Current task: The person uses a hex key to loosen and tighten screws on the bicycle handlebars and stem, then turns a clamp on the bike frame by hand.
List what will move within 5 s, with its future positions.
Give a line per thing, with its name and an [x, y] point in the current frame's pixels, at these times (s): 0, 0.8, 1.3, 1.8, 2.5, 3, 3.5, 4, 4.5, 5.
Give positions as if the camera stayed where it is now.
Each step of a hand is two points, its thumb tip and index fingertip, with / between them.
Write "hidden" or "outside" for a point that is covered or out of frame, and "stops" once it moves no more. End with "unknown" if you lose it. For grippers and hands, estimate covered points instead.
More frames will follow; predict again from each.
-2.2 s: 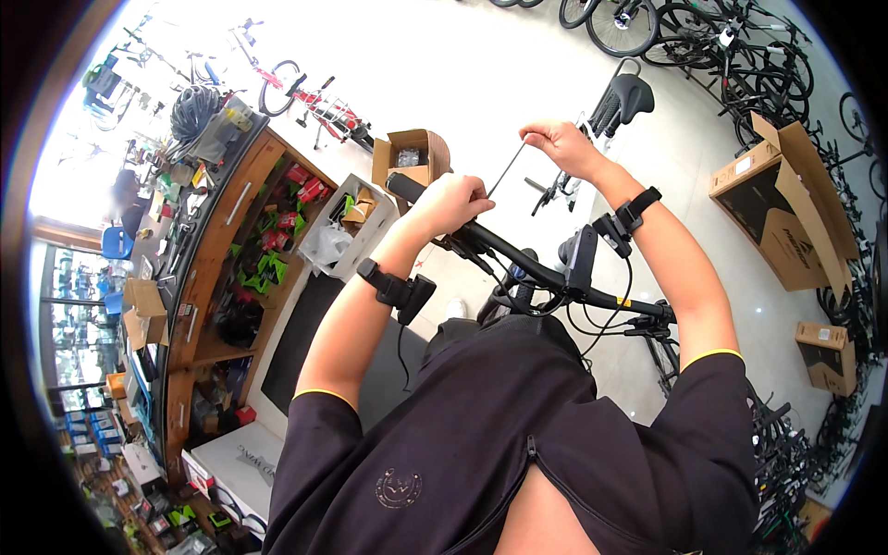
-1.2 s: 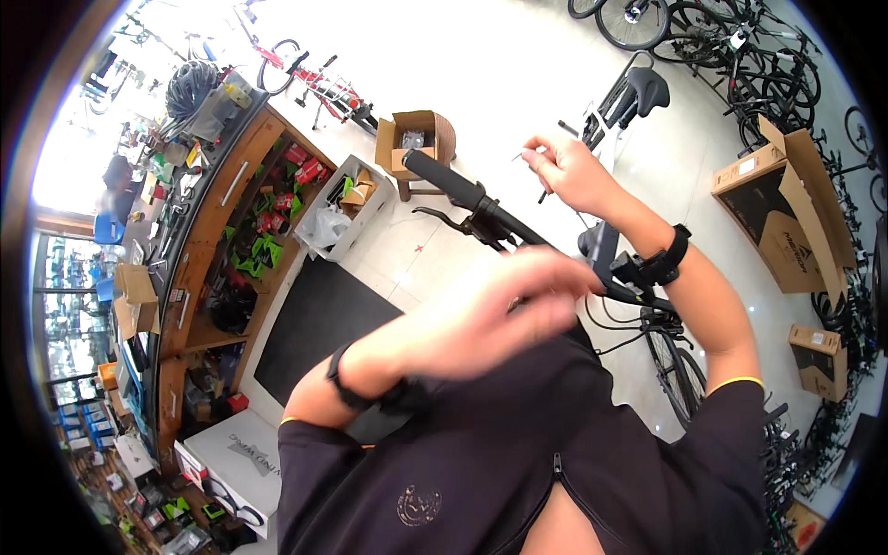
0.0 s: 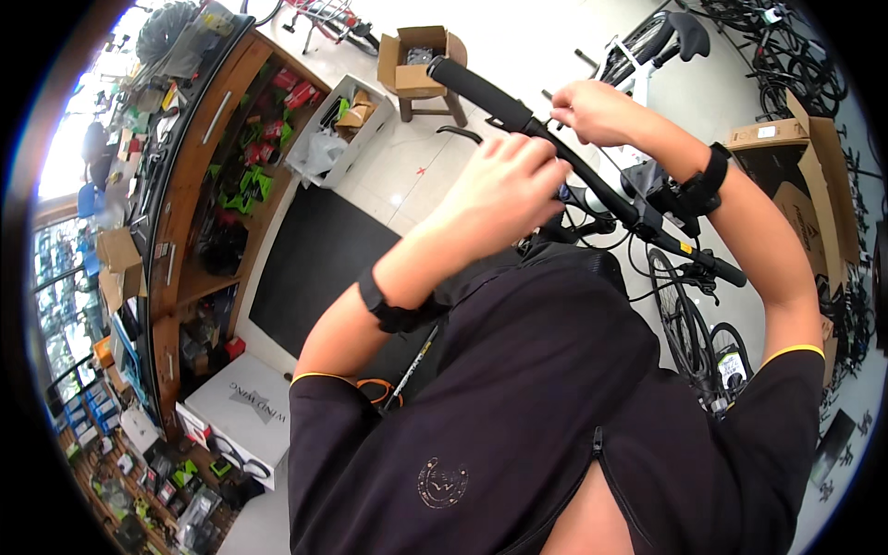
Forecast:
silver L-shaped hex key: [551, 119] [539, 106] [515, 79] [497, 68] [540, 128] [537, 124] [532, 116] [535, 118] [541, 107] [545, 105]
left hand: [553, 202]/[566, 169] [530, 97]/[530, 94] [494, 61]/[472, 51] [497, 57]/[457, 53] [469, 49]/[456, 64] [516, 110]/[496, 85] [521, 142]/[513, 114] [527, 146]/[516, 117] [530, 134]/[519, 104] [529, 132]/[521, 100]
right hand: [552, 111]/[561, 118] [538, 93]/[537, 116] [537, 97]/[546, 116] [557, 123]/[525, 92] [545, 137]/[550, 113] [542, 133]/[555, 119] [537, 111]/[553, 119] [540, 113]/[561, 123] [545, 103]/[564, 115] [546, 99]/[577, 122]

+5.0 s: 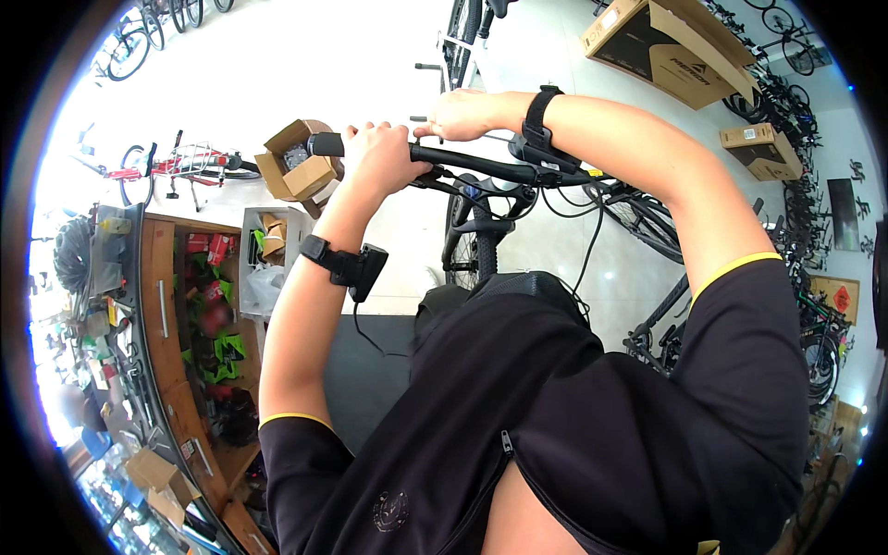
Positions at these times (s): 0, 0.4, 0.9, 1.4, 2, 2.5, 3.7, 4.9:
silver L-shaped hex key: [419, 137] [480, 125] [583, 115] [660, 178] [588, 167] [527, 163] [643, 170] [673, 169]
left hand: [421, 167]/[399, 146] [433, 173]/[408, 147] [428, 167]/[441, 159] [432, 239]/[423, 211] [430, 192]/[427, 163] [427, 191]/[424, 162] [476, 284]/[466, 277] [511, 306]/[501, 292]
right hand: [417, 133]/[452, 133] [429, 87]/[444, 95] [589, 115]/[595, 126] [647, 176]/[654, 191] [453, 195]/[460, 157] [442, 186]/[453, 151] [639, 188]/[627, 154] [621, 190]/[627, 150]

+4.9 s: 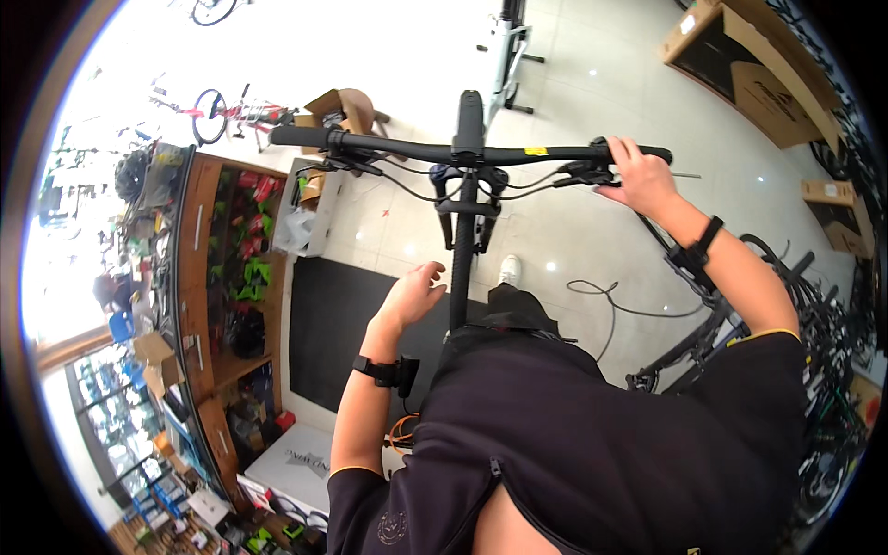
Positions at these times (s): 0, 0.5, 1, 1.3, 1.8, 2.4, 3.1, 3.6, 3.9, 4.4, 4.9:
silver L-shaped hex key: [677, 175] [682, 174] [671, 94] [652, 47] [604, 68] [594, 96] [583, 104] [576, 98] [569, 104] [575, 104] [569, 108]
left hand: [443, 287]/[441, 272] [504, 270]/[500, 252] [586, 196]/[582, 203] [573, 174]/[590, 184] [564, 190]/[574, 195] [544, 191]/[559, 192] [546, 182]/[558, 180] [542, 182]/[554, 181] [543, 179]/[555, 182] [563, 187]/[569, 191] [574, 182]/[576, 184]
right hand: [603, 190]/[615, 142] [598, 186]/[618, 148] [638, 53]/[641, 69] [653, 19]/[642, 31] [592, 30]/[583, 36] [576, 56]/[566, 62] [566, 56]/[557, 65] [562, 55]/[555, 65] [551, 55]/[542, 65] stops

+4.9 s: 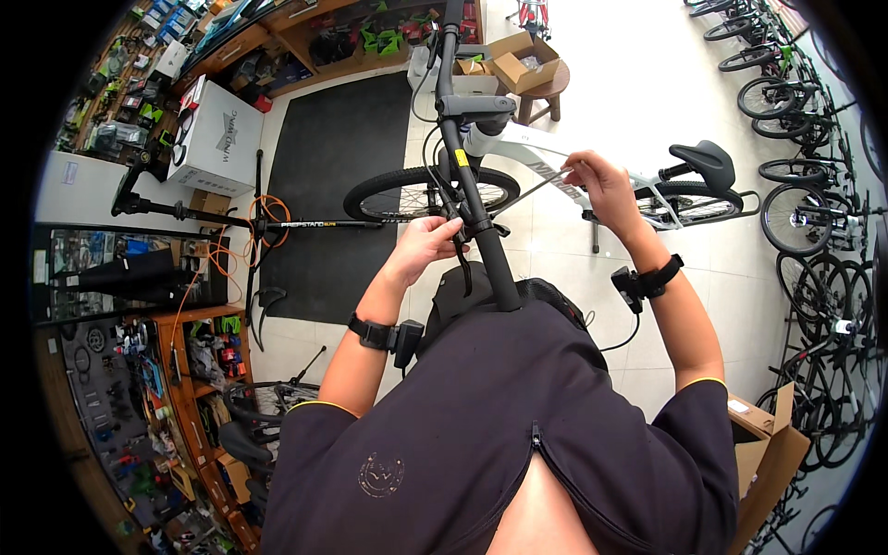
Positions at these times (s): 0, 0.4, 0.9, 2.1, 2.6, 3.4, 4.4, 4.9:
silver L-shaped hex key: [529, 193] [532, 193] [531, 198] [534, 199] [540, 196] [551, 196] [514, 222] [499, 230]
left hand: [459, 220]/[464, 229] [458, 218]/[463, 228] [456, 219]/[460, 228] [464, 218]/[457, 232] [456, 215]/[453, 227] [444, 225]/[440, 226] stops
right hand: [577, 166]/[567, 159] [572, 181]/[570, 168] [573, 165]/[568, 174] [577, 202]/[577, 187] [569, 196]/[573, 186] [588, 187]/[588, 189] [546, 219]/[542, 217] [532, 223]/[529, 230]

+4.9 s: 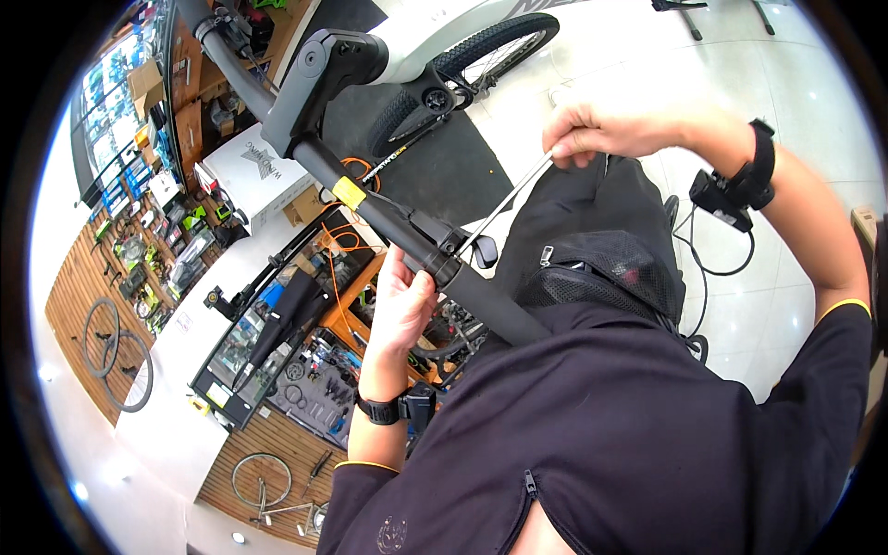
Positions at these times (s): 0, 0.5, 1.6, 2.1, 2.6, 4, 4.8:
silver L-shaped hex key: [505, 204] [510, 191] [509, 167] [510, 177] [515, 184] [490, 223] [488, 216]
left hand: [422, 272]/[427, 241] [426, 274]/[425, 225] [435, 246]/[437, 208] [433, 247]/[434, 209] [429, 250]/[430, 207] [428, 271]/[428, 220] [432, 268]/[421, 221]
right hand: [554, 153]/[560, 158] [563, 148]/[547, 114] [557, 91]/[543, 122] [567, 133]/[563, 116] [566, 127]/[570, 128] [519, 197]/[572, 173] [515, 187]/[562, 178]

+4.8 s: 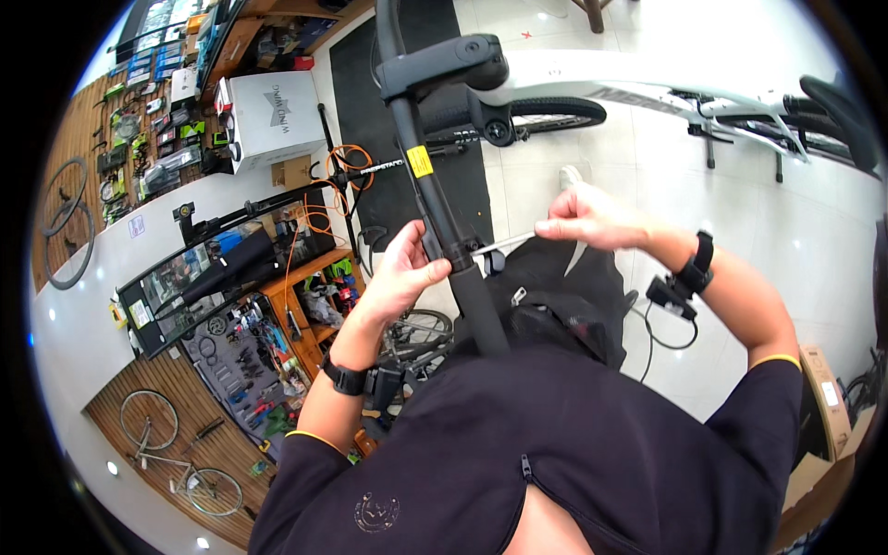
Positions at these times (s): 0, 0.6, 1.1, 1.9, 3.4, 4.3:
silver L-shaped hex key: [508, 243] [541, 161] [453, 236] [465, 246] [485, 260] [513, 326]
right hand: [541, 229]/[576, 236] [526, 226]/[525, 230] [486, 258]/[490, 244] [478, 267]/[493, 253] [489, 260]/[499, 255] [498, 301]/[509, 286]

